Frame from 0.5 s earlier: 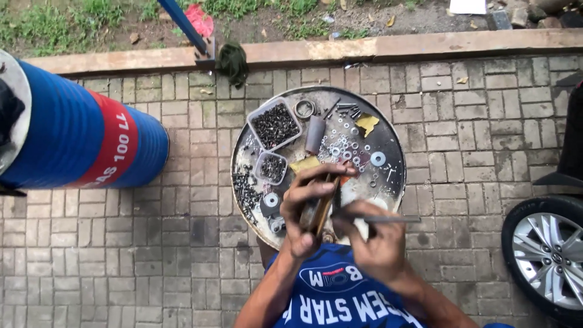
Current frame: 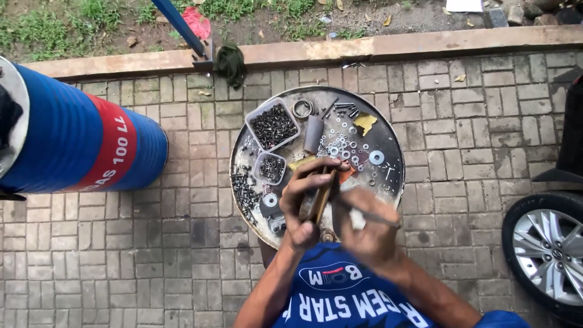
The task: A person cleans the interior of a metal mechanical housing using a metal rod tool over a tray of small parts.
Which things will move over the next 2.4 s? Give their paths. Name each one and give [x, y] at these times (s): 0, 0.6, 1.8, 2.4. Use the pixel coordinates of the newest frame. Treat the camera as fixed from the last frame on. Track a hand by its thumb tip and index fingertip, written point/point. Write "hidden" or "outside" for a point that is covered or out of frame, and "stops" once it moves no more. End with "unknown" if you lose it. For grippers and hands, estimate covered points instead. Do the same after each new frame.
thin metal rod tool: [369, 216] [347, 224] [394, 197] [371, 211]
left hand: [309, 223]/[327, 180] [299, 226]/[317, 184] [299, 201]/[315, 162] [324, 223]/[340, 178]
right hand: [340, 203]/[334, 205] [322, 227]/[323, 234] [351, 188]/[352, 185] [325, 203]/[328, 201]

